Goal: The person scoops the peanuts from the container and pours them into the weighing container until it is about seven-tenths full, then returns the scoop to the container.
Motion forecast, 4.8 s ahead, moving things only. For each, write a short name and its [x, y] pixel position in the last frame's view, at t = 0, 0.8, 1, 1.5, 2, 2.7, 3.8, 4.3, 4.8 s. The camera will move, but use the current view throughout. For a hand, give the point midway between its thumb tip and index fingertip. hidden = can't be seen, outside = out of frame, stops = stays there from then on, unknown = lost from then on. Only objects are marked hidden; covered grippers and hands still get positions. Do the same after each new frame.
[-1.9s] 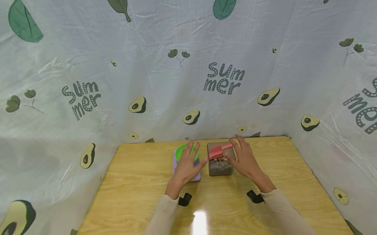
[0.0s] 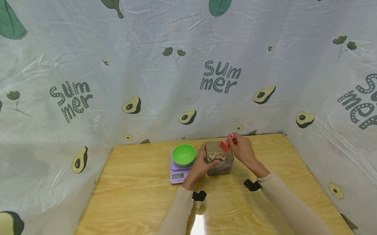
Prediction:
pink plastic scoop: [226, 145] [223, 148] [221, 149] [223, 151] [224, 151] [226, 149] [195, 143] [190, 144] [211, 138]
left hand: [210, 150] [210, 151] [210, 151] [211, 151] [211, 151] [210, 151] [178, 155] [178, 156] [185, 151]
right hand: [226, 140] [221, 142] [222, 142] [224, 144] [227, 142] [237, 141] [203, 135] [189, 138] [221, 133]

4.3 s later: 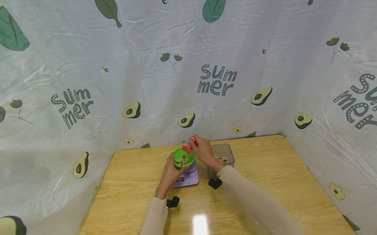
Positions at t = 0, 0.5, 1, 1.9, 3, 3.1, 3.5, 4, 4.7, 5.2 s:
pink plastic scoop: [188, 146] [209, 141] [224, 147] [220, 154] [224, 151] [225, 150] [226, 149] [226, 140] [203, 140] [194, 145]
left hand: [177, 159] [184, 154] [209, 153] [211, 154] [212, 154] [211, 153] [211, 153] [208, 150] [181, 152] [178, 158]
right hand: [188, 141] [219, 135] [228, 139] [218, 148] [230, 143] [231, 143] [237, 142] [238, 135] [214, 133] [199, 136]

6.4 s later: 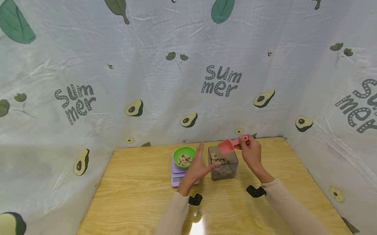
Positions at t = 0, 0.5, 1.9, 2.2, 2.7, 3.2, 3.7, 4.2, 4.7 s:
pink plastic scoop: [229, 145] [226, 149] [224, 156] [224, 154] [223, 154] [225, 152] [228, 150] [227, 142] [211, 138]
left hand: [207, 151] [213, 153] [213, 154] [212, 153] [212, 153] [212, 153] [210, 152] [200, 148] [184, 150]
right hand: [236, 138] [225, 142] [225, 148] [226, 146] [225, 145] [235, 144] [240, 144] [238, 137] [222, 133]

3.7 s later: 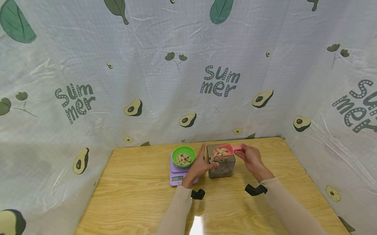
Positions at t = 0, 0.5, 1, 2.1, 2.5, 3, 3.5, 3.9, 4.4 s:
pink plastic scoop: [227, 149] [226, 142] [210, 138] [189, 145] [198, 143] [222, 144] [225, 149] [220, 155] [217, 149]
left hand: [209, 152] [198, 147] [183, 150] [178, 158] [178, 157] [188, 153] [212, 152] stops
right hand: [238, 144] [237, 137] [221, 132] [189, 140] [204, 135] [231, 136] [225, 141] [217, 149] [215, 146]

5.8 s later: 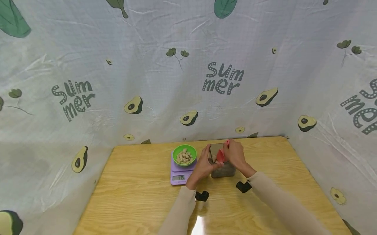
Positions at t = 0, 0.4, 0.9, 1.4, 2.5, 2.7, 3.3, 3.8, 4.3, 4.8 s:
pink plastic scoop: [222, 154] [222, 154] [221, 154] [220, 155] [224, 149] [225, 148] [229, 143] [218, 137] [198, 141] [191, 145]
left hand: [214, 153] [214, 153] [215, 152] [215, 152] [214, 151] [214, 151] [211, 148] [191, 145] [179, 154] [178, 157]
right hand: [224, 146] [224, 146] [223, 146] [224, 146] [233, 142] [236, 142] [241, 139] [230, 131] [208, 134] [195, 137]

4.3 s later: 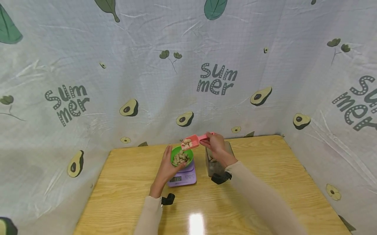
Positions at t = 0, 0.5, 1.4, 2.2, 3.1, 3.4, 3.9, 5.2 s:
pink plastic scoop: [194, 141] [187, 146] [197, 143] [222, 141] [218, 154] [219, 155] [218, 155] [227, 144]
left hand: [176, 154] [174, 158] [173, 154] [202, 152] [210, 153] [209, 153] [210, 152] [208, 150]
right hand: [203, 134] [191, 137] [205, 136] [233, 136] [220, 146] [220, 146] [220, 146] [239, 139]

